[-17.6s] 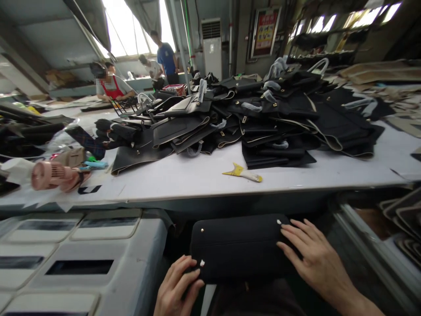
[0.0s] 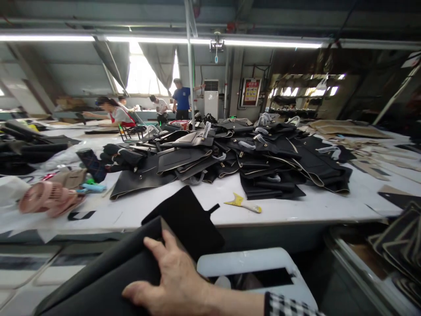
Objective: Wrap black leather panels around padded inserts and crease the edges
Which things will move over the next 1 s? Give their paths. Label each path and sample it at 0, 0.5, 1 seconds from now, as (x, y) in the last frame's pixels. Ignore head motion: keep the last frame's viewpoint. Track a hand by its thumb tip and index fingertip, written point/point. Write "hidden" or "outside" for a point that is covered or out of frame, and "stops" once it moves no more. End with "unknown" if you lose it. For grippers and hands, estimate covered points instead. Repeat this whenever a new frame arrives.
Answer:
black leather panel with metal studs: (92, 281) outside outside
black leather bag body with cream striped insert: (168, 250) outside hidden
right hand: (121, 303)/(144, 240) outside outside/(145, 313)

